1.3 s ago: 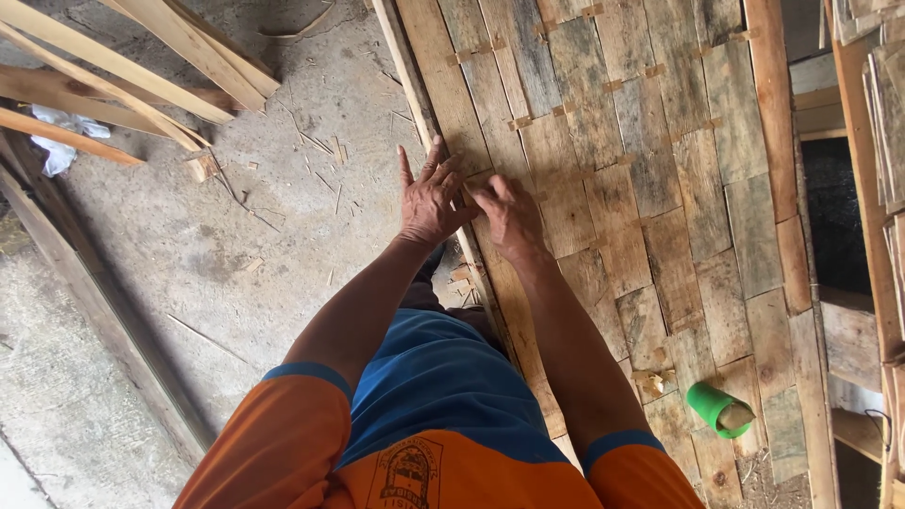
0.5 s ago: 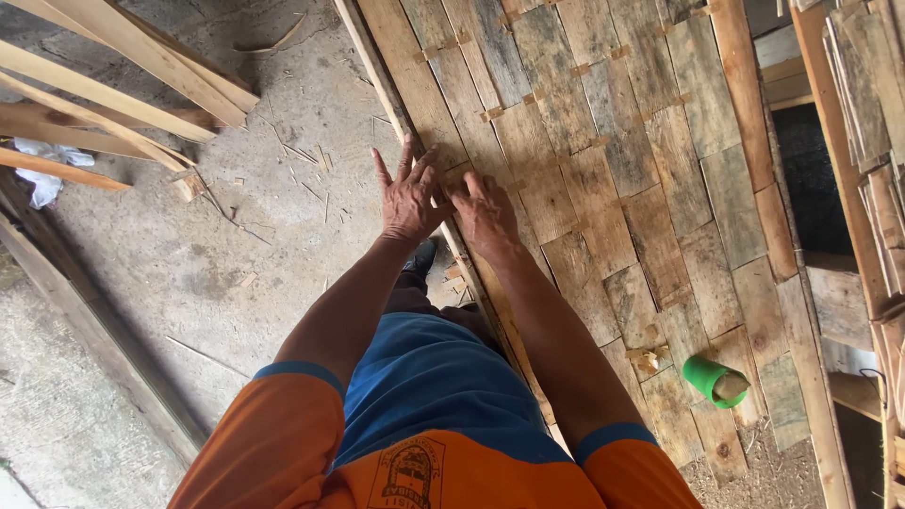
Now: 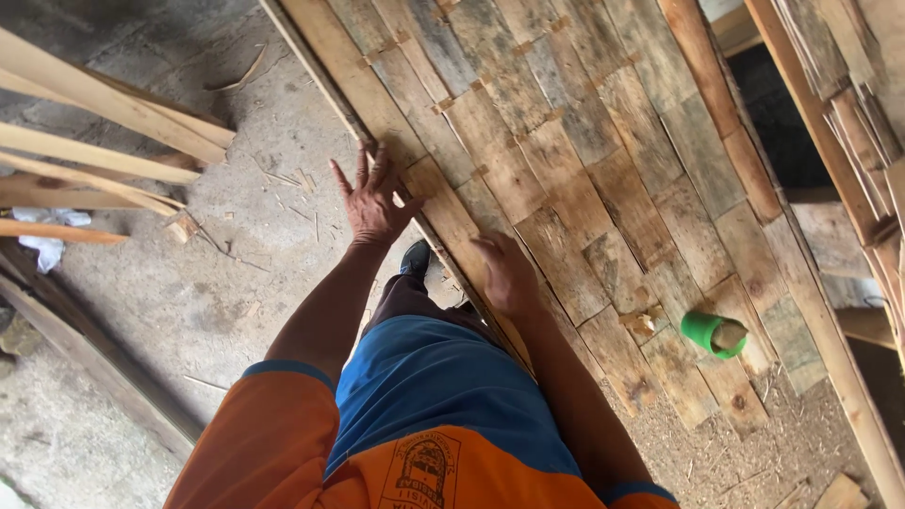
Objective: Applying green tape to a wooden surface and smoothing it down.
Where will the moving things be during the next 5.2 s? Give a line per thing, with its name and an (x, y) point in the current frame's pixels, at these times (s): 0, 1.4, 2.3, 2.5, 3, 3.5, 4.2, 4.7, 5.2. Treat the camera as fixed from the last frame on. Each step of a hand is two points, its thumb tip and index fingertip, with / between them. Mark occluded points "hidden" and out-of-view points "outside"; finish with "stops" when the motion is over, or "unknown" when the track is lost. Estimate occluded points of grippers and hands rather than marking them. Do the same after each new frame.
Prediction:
small brown paper tape strip: hidden hidden (653, 375) (661, 379) (681, 409) (706, 395) (722, 378) (702, 373) (723, 386)
left hand: (424, 203)/(401, 164) (538, 328)/(539, 281) (601, 387)/(625, 355) (626, 385)/(631, 371) (676, 389)/(676, 376) (705, 390)/(703, 384) (712, 369)/(712, 361) (695, 358)/(674, 331) (715, 371)/(719, 348)
right hand: (486, 258)/(473, 242) (624, 357)/(629, 355) (645, 370)/(652, 371) (670, 383)/(672, 384) (693, 424)/(706, 423) (713, 404)/(713, 401) (733, 388)/(736, 389) (722, 381)/(733, 389) (736, 400)/(755, 402)

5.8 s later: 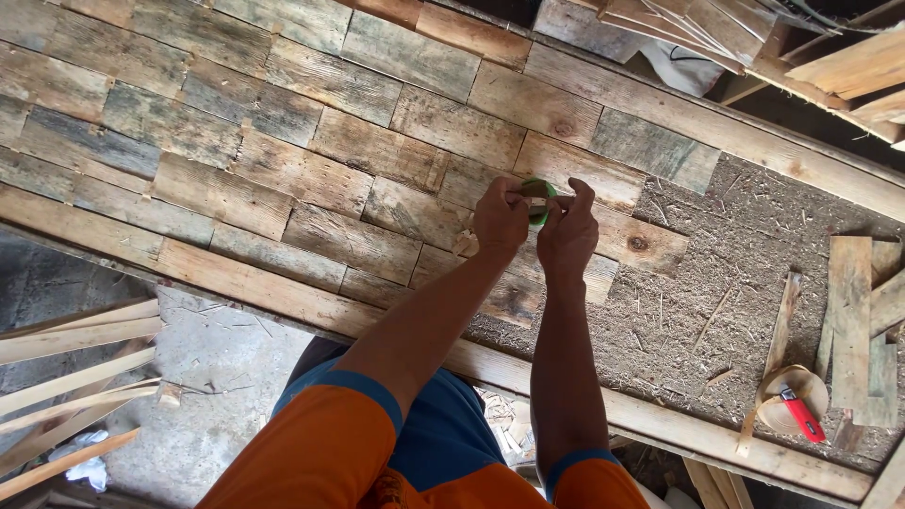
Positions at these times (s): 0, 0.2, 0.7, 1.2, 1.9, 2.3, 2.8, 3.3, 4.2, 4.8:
small brown paper tape strip: (537, 209) (535, 209) (523, 200) (482, 214) (233, 246) (169, 232) (169, 234) (155, 240) stops
left hand: (528, 200)/(519, 186) (522, 201)/(513, 189) (521, 198)/(511, 187) (473, 214)/(464, 203) (242, 263)/(232, 262) (192, 261)/(149, 252) (195, 263)/(159, 247) stops
right hand: (553, 203)/(570, 182) (556, 201)/(575, 183) (538, 197)/(553, 193) (486, 208)/(497, 196) (231, 242)/(237, 241) (163, 225)/(170, 222) (160, 224)/(168, 217) (165, 223)/(175, 219) (151, 229)/(159, 214) (156, 216)/(167, 207)

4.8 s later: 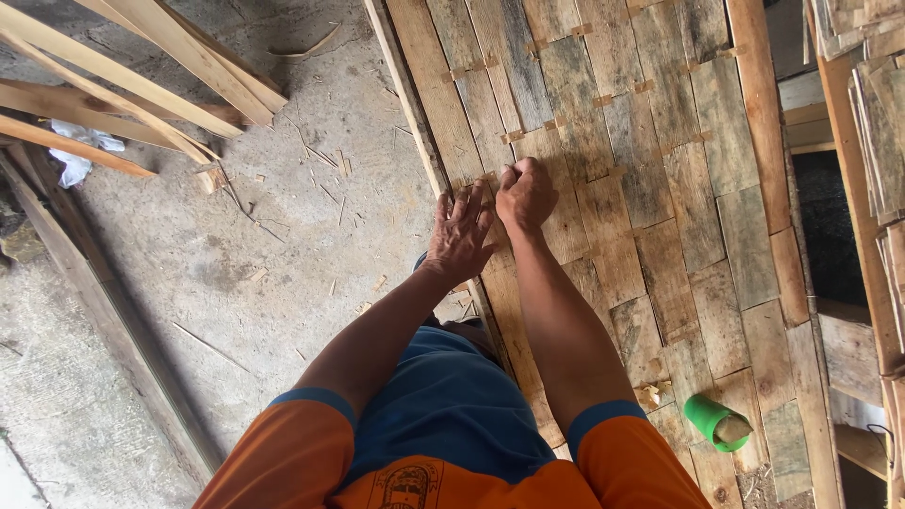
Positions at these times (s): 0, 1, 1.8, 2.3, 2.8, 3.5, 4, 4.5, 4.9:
small brown paper tape strip: (478, 181) (499, 170) stops
small brown paper tape strip: hidden hidden hidden (646, 409) (665, 374) (661, 407) (672, 456) (708, 452) (710, 426)
left hand: (498, 249)/(489, 201) (497, 246)/(486, 197) (511, 249)/(506, 210) (534, 305)/(536, 257) (529, 331)/(550, 293) (634, 397)/(633, 377) (669, 446)/(669, 441) (709, 450)/(707, 443) (702, 416)/(705, 402)
right hand: (500, 167)/(514, 172) (502, 184)/(526, 181) (639, 417)/(642, 413) (635, 407)/(645, 398) (653, 376)/(664, 371) (655, 404)/(665, 403) (674, 468)/(680, 467) (715, 461)/(717, 462) (717, 439)/(728, 450)

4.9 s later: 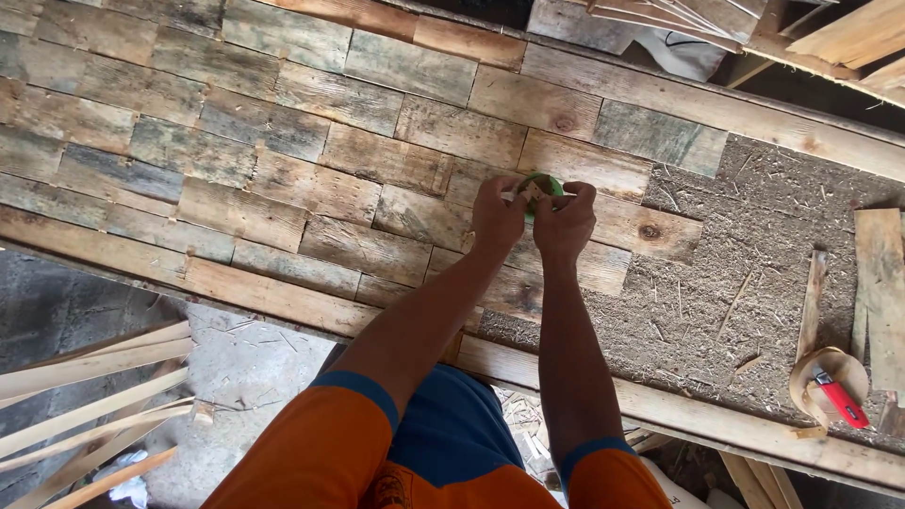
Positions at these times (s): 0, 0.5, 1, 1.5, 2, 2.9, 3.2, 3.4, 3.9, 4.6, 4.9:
small brown paper tape strip: (534, 192) (536, 199) (539, 197) (541, 199) (528, 196) (459, 231) (385, 236) (338, 216) (291, 138) (285, 131) (284, 131)
left hand: (523, 194)/(515, 181) (529, 184)/(511, 180) (537, 191)/(529, 167) (542, 199)/(534, 181) (522, 191)/(515, 176) (455, 231)/(446, 217) (382, 236)/(373, 227) (334, 228)/(327, 221) (294, 187)/(270, 158) (294, 177)/(280, 148) (296, 179)/(281, 144)
right hand: (545, 195)/(568, 188) (544, 196)/(565, 190) (554, 197)/(571, 182) (552, 197)/(569, 182) (538, 190)/(561, 179) (454, 232)/(465, 222) (385, 232)/(391, 233) (342, 207)/(348, 209) (281, 135)/(289, 135) (277, 125)/(286, 126) (276, 125)/(284, 126)

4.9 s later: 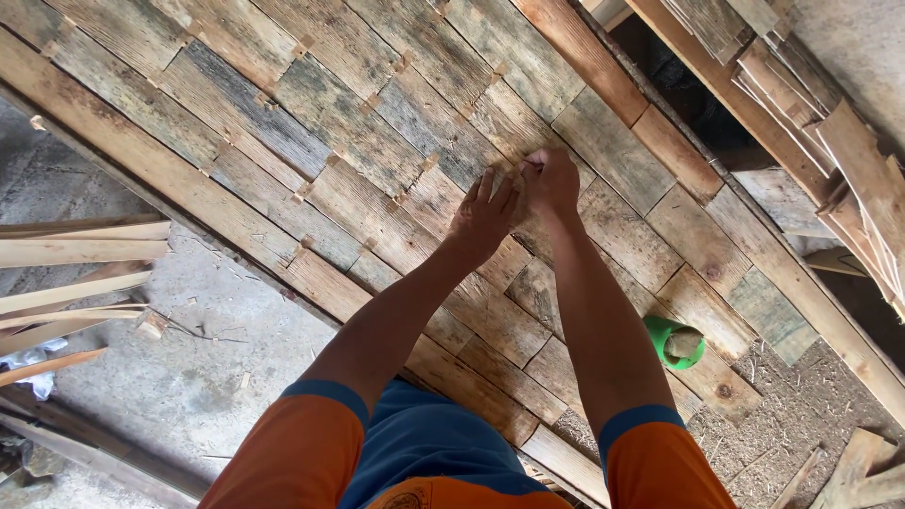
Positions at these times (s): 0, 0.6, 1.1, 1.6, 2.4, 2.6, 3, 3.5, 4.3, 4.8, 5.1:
small brown paper tape strip: hidden hidden hidden hidden hidden hidden (602, 370) (613, 357) (624, 394) (644, 393) (663, 373)
left hand: (506, 226)/(514, 185) (508, 230)/(511, 184) (486, 198)/(499, 162) (488, 203)/(494, 163) (500, 356)/(510, 340) (505, 371)/(514, 355) (508, 380)/(519, 362) (514, 398)/(525, 381) (613, 372)/(609, 363) (635, 384)/(640, 378) (657, 369)/(657, 362)
right hand: (521, 163)/(526, 167) (522, 157)/(533, 156) (513, 166)/(529, 148) (561, 240)/(573, 227) (596, 361)/(600, 354) (587, 356)/(593, 349) (592, 374)/(610, 368) (604, 360)/(613, 358) (641, 426)/(647, 423) (651, 411)/(659, 403) (671, 382)/(673, 380)

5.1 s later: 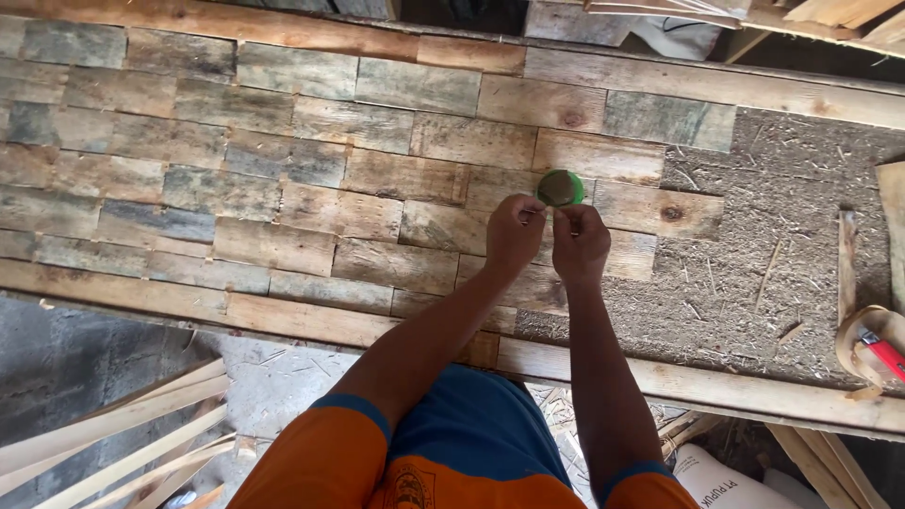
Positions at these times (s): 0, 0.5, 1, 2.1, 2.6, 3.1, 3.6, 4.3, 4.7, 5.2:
small brown paper tape strip: (549, 211) (549, 192) (554, 196) (547, 193) (539, 189) (482, 199) (440, 194) (447, 227) (415, 199) (398, 87)
left hand: (542, 211)/(539, 206) (541, 188)/(528, 178) (545, 186)/(524, 179) (537, 190)/(524, 171) (530, 187)/(517, 171) (475, 198)/(463, 183) (406, 183)/(399, 176) (372, 86)/(350, 47) (371, 82)/(350, 48) (367, 80)/(350, 47)
right hand: (559, 213)/(563, 211) (556, 190)/(574, 186) (565, 197)/(585, 189) (560, 188)/(587, 176) (570, 189)/(584, 186) (491, 196)/(494, 197) (447, 194)/(450, 198) (443, 230)/(447, 230) (414, 200)/(420, 201) (400, 88)/(401, 86)

